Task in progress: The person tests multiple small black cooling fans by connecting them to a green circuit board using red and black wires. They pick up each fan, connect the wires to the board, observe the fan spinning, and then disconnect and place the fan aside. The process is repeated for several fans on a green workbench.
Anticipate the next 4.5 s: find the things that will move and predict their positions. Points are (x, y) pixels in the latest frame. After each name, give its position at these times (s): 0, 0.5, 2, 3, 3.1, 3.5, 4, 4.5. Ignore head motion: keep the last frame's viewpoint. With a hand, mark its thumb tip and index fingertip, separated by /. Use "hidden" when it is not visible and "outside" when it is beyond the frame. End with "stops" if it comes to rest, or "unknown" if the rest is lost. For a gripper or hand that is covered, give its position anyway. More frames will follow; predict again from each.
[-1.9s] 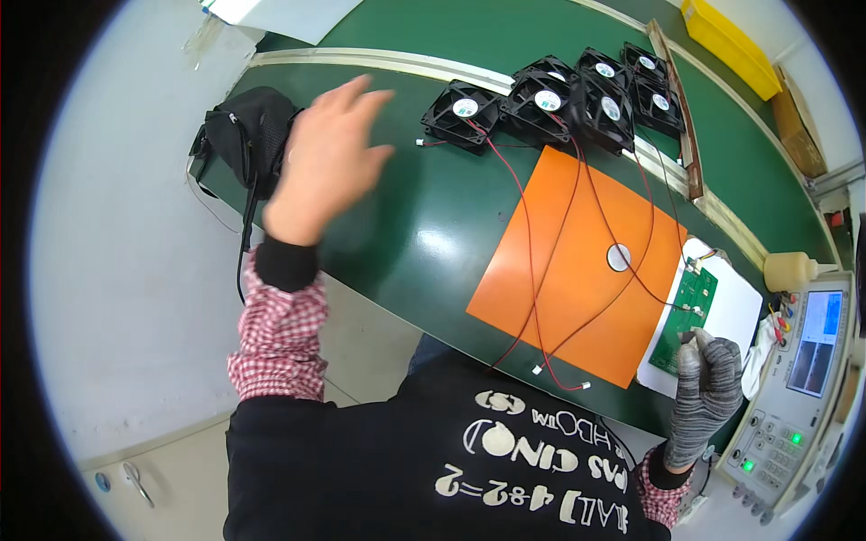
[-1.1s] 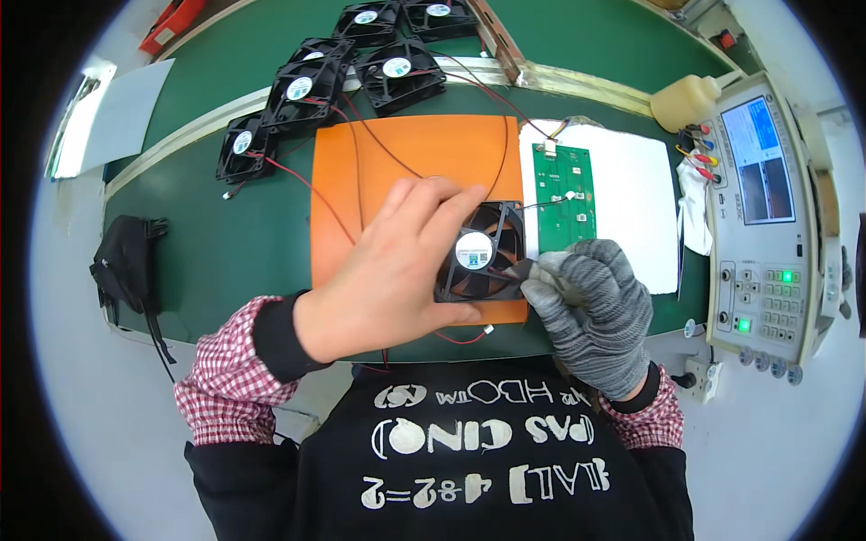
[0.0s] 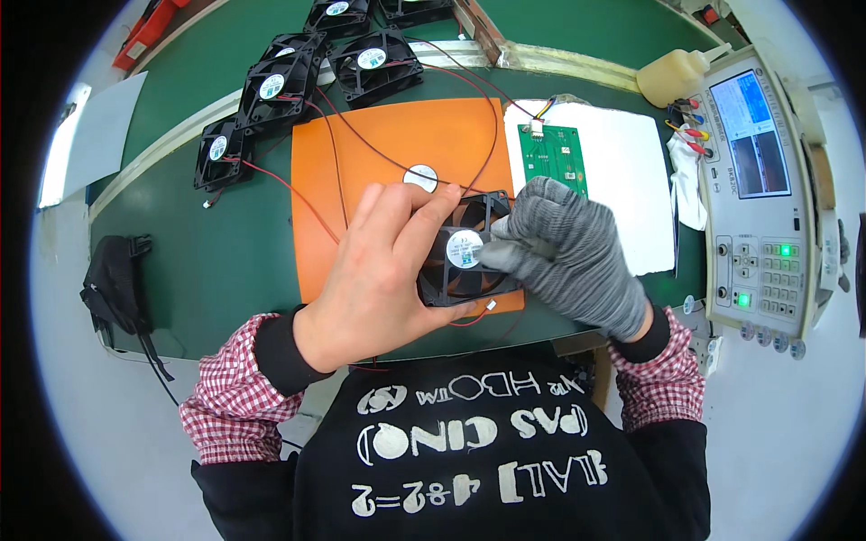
black cooling fan: (467, 249) (476, 250) (469, 254) (479, 261) (482, 251) (185, 22) (434, 201) (459, 242)
small tape-wrapped knife: (521, 248) (545, 271) (526, 262) (650, 196) (657, 192) (678, 194) stops
left hand: (454, 297)/(463, 189) (470, 296)/(468, 229) (452, 313)/(454, 200) (461, 303)/(480, 231) (464, 294)/(485, 220) (228, 55)/(161, 18) (407, 278)/(442, 141) (446, 296)/(465, 202)
right hand: (489, 258)/(503, 229) (521, 294)/(561, 254) (504, 268)/(511, 241) (642, 206)/(656, 177) (639, 214)/(657, 174) (610, 200)/(602, 178) (573, 181)/(572, 167) (561, 194)/(575, 181)

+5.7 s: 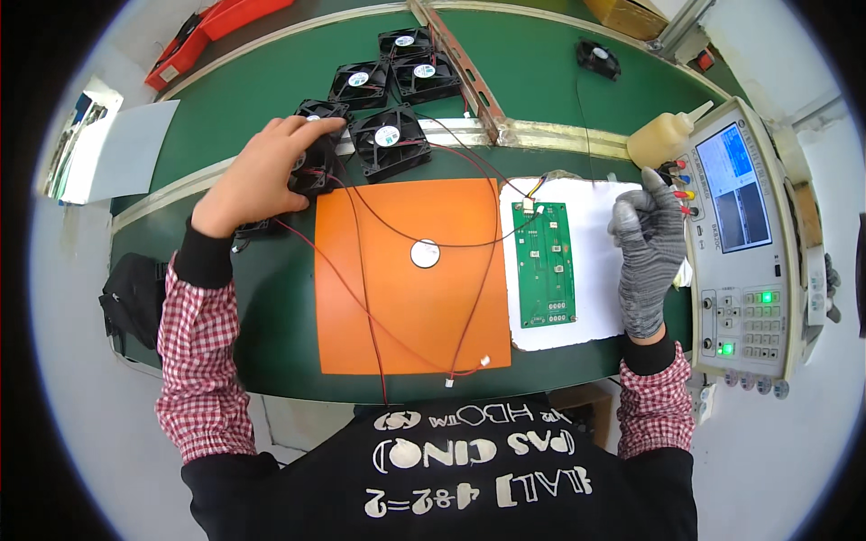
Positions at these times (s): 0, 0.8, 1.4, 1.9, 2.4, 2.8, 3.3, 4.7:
black cooling fan: (311, 162) (428, 274) (439, 449) (500, 304) (691, 89) stops
black cooling fan: (391, 142) (391, 142) (391, 142) (391, 142) (392, 123) (464, 204) (422, 268) (489, 362)
left hand: (302, 202)/(341, 117) (444, 291)/(420, 231) (402, 493)/(452, 370) (511, 384)/(523, 204) (396, 158)/(387, 147) (451, 243)/(432, 253) (438, 299)/(419, 273) (503, 435)/(529, 285)
right hand: (616, 211)/(631, 178) (560, 250)/(561, 236) (552, 258)/(561, 247) (558, 254)/(564, 239) (574, 234)/(579, 192) (524, 256)/(533, 190) (562, 250)/(563, 239) (558, 256)/(562, 243)

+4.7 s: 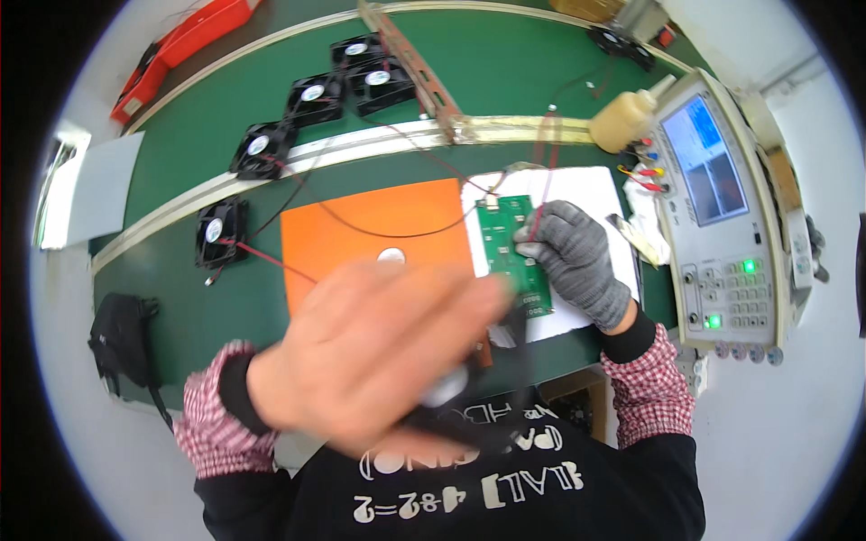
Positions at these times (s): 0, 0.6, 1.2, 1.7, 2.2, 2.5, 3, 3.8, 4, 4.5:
black cooling fan: (262, 149) (293, 128) (248, 173) (410, 266) (411, 266) (413, 285) (313, 404) (608, 42) stops
black cooling fan: (453, 372) (571, 39) stops
black cooling fan: (315, 99) (315, 99) (315, 99) (315, 99) (315, 99) (315, 99) (315, 99) (465, 246) (204, 118) (418, 248)
left hand: (481, 441)/(485, 288) (311, 152)/(288, 96) (208, 137)/(227, 130) (416, 326)/(416, 211) (411, 319)/(425, 215) (419, 341)/(425, 248) (455, 431)/(383, 274) (425, 302)/(489, 218) (234, 132)/(187, 50) (422, 271)/(403, 189)
right hand: (525, 250)/(527, 236) (532, 243)/(556, 182) (544, 250)/(537, 227) (526, 241)/(518, 224) (529, 244)/(519, 232) (525, 247)/(517, 236) (530, 247)/(522, 238) (499, 330)/(506, 210) (549, 256)/(537, 222) (517, 250)/(521, 235)

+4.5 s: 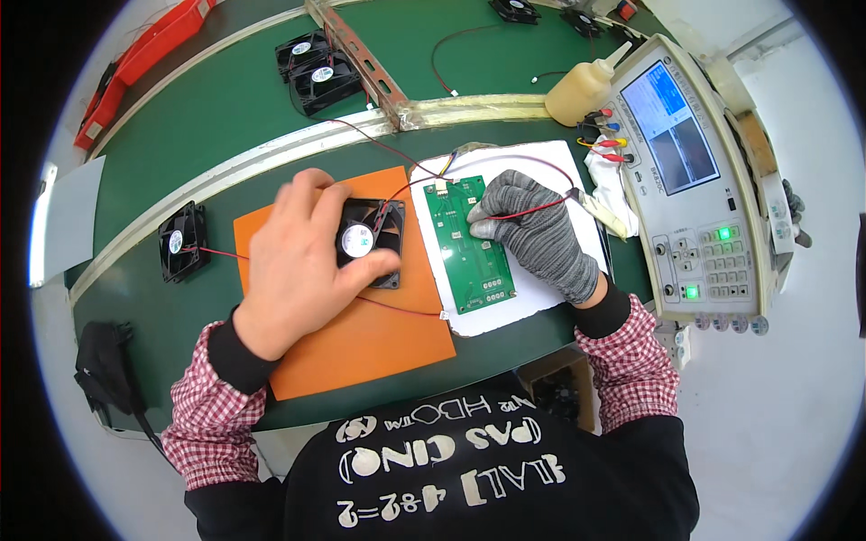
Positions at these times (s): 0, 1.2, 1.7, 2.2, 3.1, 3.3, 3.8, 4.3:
black cooling fan: (365, 242) (463, 50) outside stops
black cooling fan: (325, 81) hidden (423, 278) (354, 239) (360, 385) (238, 464) (525, 5) (525, 5)
black cooling fan: (303, 53) (303, 53) (303, 53) (303, 53) (303, 53) (303, 53) (287, 45) (357, 172)
left hand: (376, 265)/(348, 182) (411, 132)/(399, 36) (339, 286)/(345, 292) (327, 291)/(334, 274) (378, 475)/(344, 314) (220, 512)/(381, 393) (349, 56)/(345, 24) (402, 208)/(395, 193)
right hand: (474, 234)/(477, 218) (490, 220)/(494, 209) (474, 262)/(448, 219) (480, 223)/(479, 211) (477, 238)/(482, 222) (470, 241)/(474, 224) (503, 189)/(510, 169) (441, 340)/(414, 235)

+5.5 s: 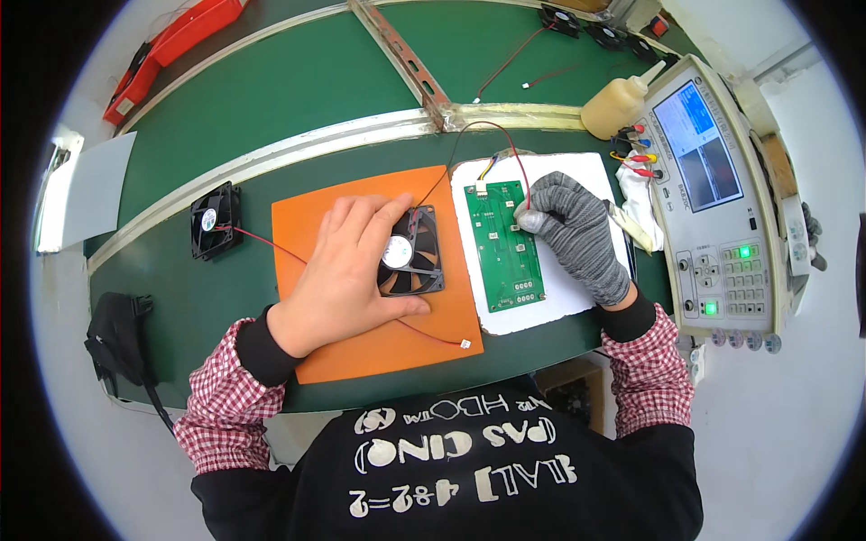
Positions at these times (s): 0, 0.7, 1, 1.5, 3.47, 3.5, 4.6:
black cooling fan: (406, 252) (407, 250) (397, 405) (541, 197) (577, 25) stops
black cooling fan: (215, 222) (215, 222) (215, 222) (215, 222) (389, 272) (390, 270) (328, 437)
left hand: (410, 307)/(411, 198) (407, 303)/(410, 200) (399, 446)/(410, 279) (489, 248)/(501, 67) (396, 311)/(410, 220) (396, 310)/(411, 219) (364, 413)/(338, 350)
right hand: (518, 225)/(524, 218) (512, 235)/(522, 223) (510, 240)/(523, 227) (519, 230)/(525, 220) (515, 236)/(507, 220) (515, 236)/(509, 222) (517, 235)/(514, 227)

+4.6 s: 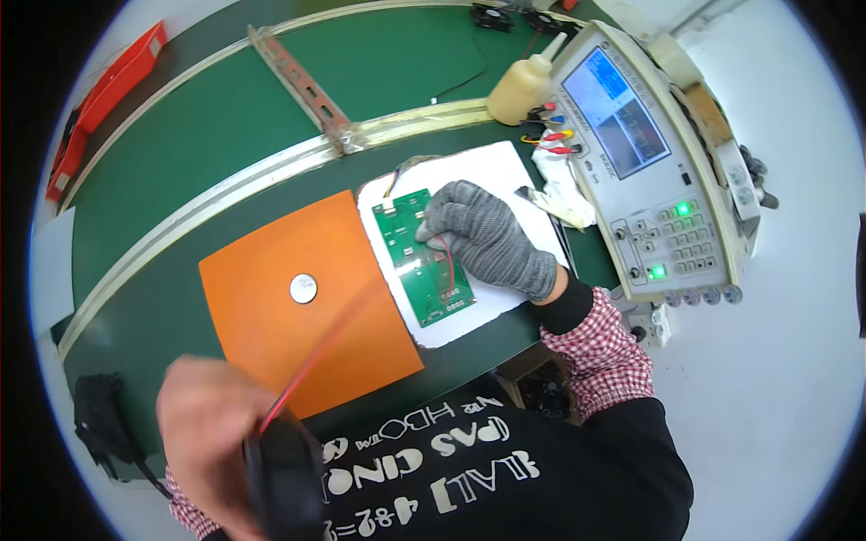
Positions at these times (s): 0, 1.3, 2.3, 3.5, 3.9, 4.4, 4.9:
black cooling fan: (284, 480) (178, 414) (377, 275) (267, 328) (268, 324) (386, 301) (396, 299)
left hand: (299, 456)/(259, 405) (175, 383)/(222, 362) (398, 328)/(331, 239) (287, 358)/(233, 281) (297, 366)/(239, 277) (415, 364)/(339, 256) (409, 350)/(345, 260)
right hand: (438, 243)/(433, 236) (436, 243)/(430, 239) (468, 318)/(444, 250) (461, 312)/(449, 291) (493, 303)/(477, 288) (435, 375)/(425, 304) (450, 367)/(439, 276)

